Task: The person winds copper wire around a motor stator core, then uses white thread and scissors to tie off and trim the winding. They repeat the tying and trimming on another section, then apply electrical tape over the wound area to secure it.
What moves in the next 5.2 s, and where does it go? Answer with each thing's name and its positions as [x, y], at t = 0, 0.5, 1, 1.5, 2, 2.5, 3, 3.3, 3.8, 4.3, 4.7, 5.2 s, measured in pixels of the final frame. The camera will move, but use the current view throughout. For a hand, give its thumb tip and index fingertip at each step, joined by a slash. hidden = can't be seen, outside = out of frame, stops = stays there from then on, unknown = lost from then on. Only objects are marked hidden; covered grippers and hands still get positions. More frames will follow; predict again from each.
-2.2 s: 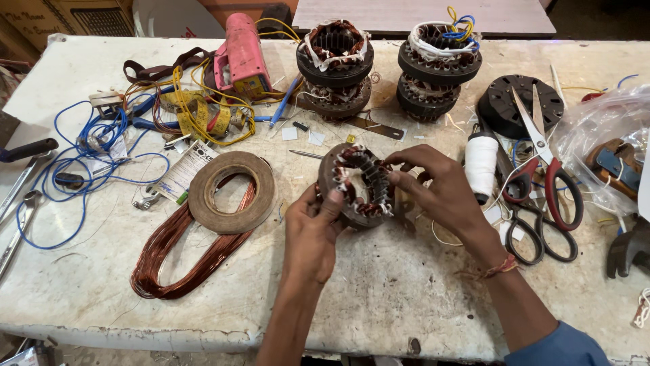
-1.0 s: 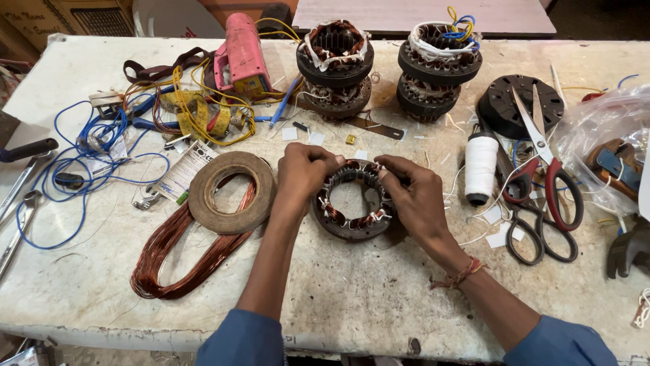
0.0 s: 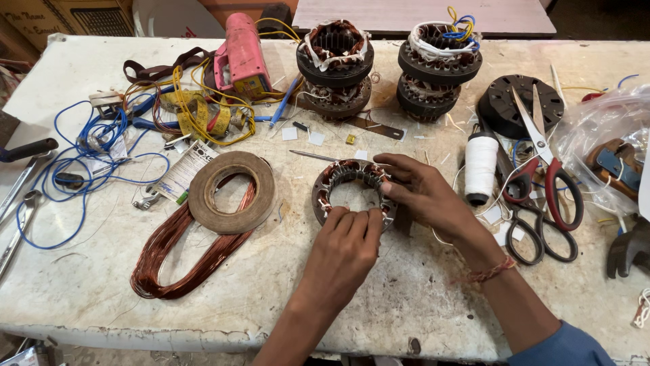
copper-wound stator core: [353, 197] [356, 196] [360, 194] [363, 196] stops
roll of white tape: [232, 192] [232, 192] [232, 192] [232, 192] [232, 192] [232, 192] [232, 190] [231, 188] [230, 137] [150, 147] [163, 124] [358, 132]
coil of copper wire: [191, 242] [191, 242] [191, 242] [191, 242] [191, 242] [191, 242] [191, 242] [191, 242] [224, 214] [218, 219] [218, 219] [209, 220]
left hand: [370, 237]/[373, 212] [349, 239]/[358, 214] [367, 239]/[370, 205] [335, 235]/[322, 180] [333, 177]/[320, 150] [341, 172]/[339, 164] [269, 207]/[248, 187] [263, 215]/[248, 198] [236, 161]/[228, 151] [105, 159]/[137, 132] [70, 154]/[152, 119] [284, 162]/[271, 136]
right hand: [381, 189]/[376, 160] [393, 227]/[390, 173] [504, 145]/[492, 121] [519, 132]/[538, 107] [381, 181]/[385, 162] [384, 169]/[378, 144] [405, 160]/[416, 132] [407, 164]/[418, 138] [405, 168]/[415, 142] [401, 169]/[409, 143] [387, 165]/[396, 131] [364, 159]/[367, 132]

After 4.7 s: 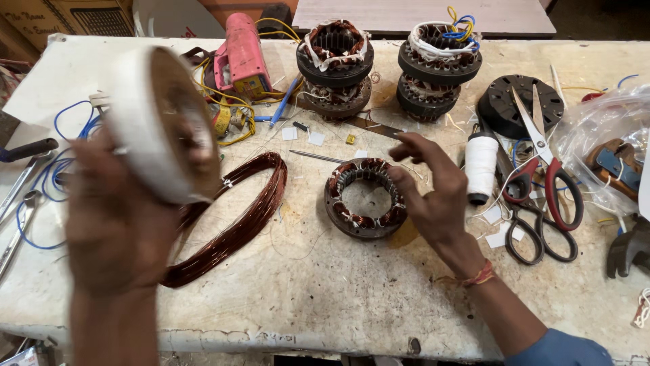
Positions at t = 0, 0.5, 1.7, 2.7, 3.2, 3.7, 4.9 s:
roll of white tape: [162, 124] [358, 132] [335, 160] [308, 185] [302, 187] [303, 171] [315, 155]
coil of copper wire: [220, 220] [209, 220] [153, 212] stops
white tube with colourful label: [185, 171] [185, 171] [189, 196] [194, 210] stops
left hand: [70, 154]/[152, 119] [284, 162]/[271, 136] [279, 172]/[270, 158] [295, 210]/[295, 193] [254, 189]/[296, 174] [254, 135]/[298, 146] [326, 170]/[331, 159]
right hand: [387, 165]/[396, 132] [364, 159]/[367, 132] [381, 163]/[356, 150] [350, 175]/[349, 166] [410, 122]/[423, 84] [319, 222]/[323, 191] [377, 137]/[382, 132]

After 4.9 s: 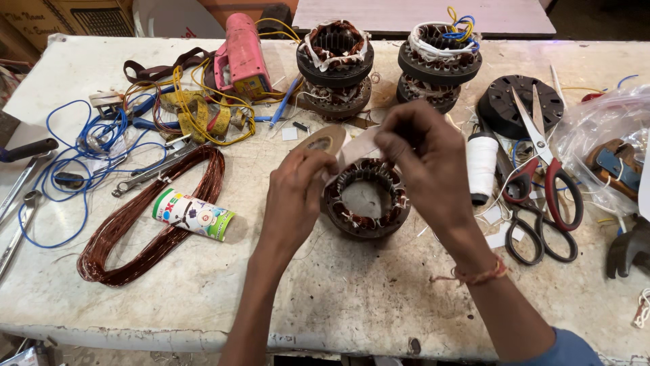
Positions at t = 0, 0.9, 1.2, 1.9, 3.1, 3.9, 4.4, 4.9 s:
roll of white tape: [315, 158] [339, 165] [339, 165] [338, 167] [330, 157] [325, 160] [324, 157] [282, 159]
red-handled scissors: [543, 156] [543, 156] [541, 152] [546, 154] [439, 203] [374, 190] [370, 183] [499, 142]
left hand: [326, 172]/[332, 162] [359, 177]/[354, 176] [360, 175]/[358, 179] [353, 160]/[346, 186] [325, 125]/[337, 150] [299, 142]/[300, 162] [286, 141]/[295, 162] [225, 148]/[243, 142]
right hand: [378, 139]/[383, 135] [493, 148]/[501, 125] [533, 147]/[549, 133] [529, 159]/[551, 141] [490, 247]/[426, 213] [437, 180]/[360, 213] [428, 170]/[367, 197] [546, 193]/[445, 177]

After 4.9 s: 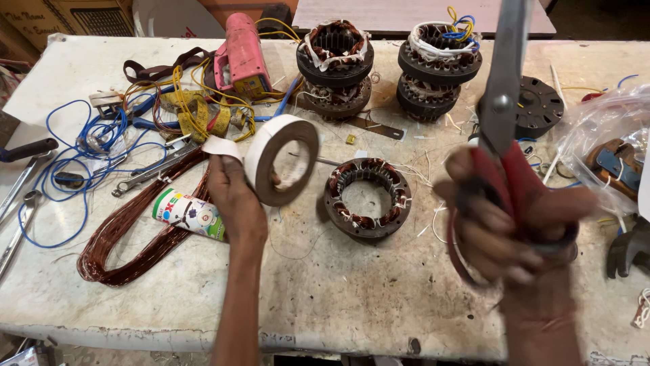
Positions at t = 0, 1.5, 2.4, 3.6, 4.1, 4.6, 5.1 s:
roll of white tape: [282, 160] [259, 185] stops
red-handled scissors: [500, 142] [545, 155] stops
strip of white tape: [222, 147] [367, 156] [367, 162] [361, 159] [361, 159] [364, 155] [374, 155]
left hand: [224, 149]/[243, 142] [362, 135]/[356, 157] [353, 155]/[353, 148] [351, 167]/[347, 158] [344, 167]/[345, 160] [354, 156]/[347, 150] [356, 160]/[352, 153]
right hand: [547, 194]/[446, 177] [375, 161]/[374, 145] [383, 157]/[389, 149] [366, 159]/[374, 149] [366, 160]/[375, 147] [369, 156]/[376, 151] [373, 160]/[379, 148]

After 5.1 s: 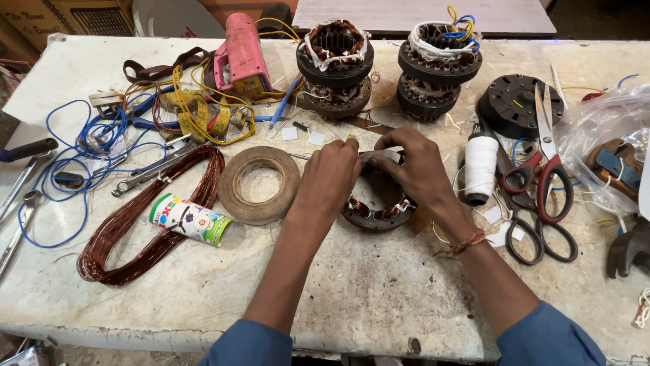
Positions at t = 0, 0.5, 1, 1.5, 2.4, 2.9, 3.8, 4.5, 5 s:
strip of white tape: [374, 156] [369, 156] [365, 156] [367, 156] [373, 156] [377, 156] [383, 157] [371, 190] [362, 214]
left hand: [356, 160]/[352, 153] [353, 155]/[351, 153] [355, 156]/[349, 156] [338, 177]/[343, 158] [364, 160]/[362, 162] [353, 167]/[352, 159] [356, 159]/[356, 162] [344, 166]/[350, 166] [353, 168]/[353, 167]
right hand: [373, 160]/[379, 148] [373, 159]/[370, 144] [374, 147]/[373, 136] [375, 144]/[383, 136] [397, 164]/[376, 149] [383, 154]/[381, 147] [384, 165]/[386, 147] [378, 161]/[376, 151] [375, 164]/[369, 152]

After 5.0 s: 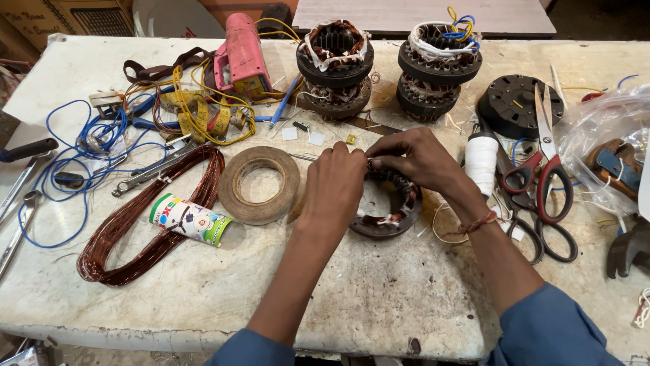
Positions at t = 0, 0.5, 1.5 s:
right hand: [375, 164]/[369, 152] [376, 169]/[367, 154] [506, 228]/[504, 211]

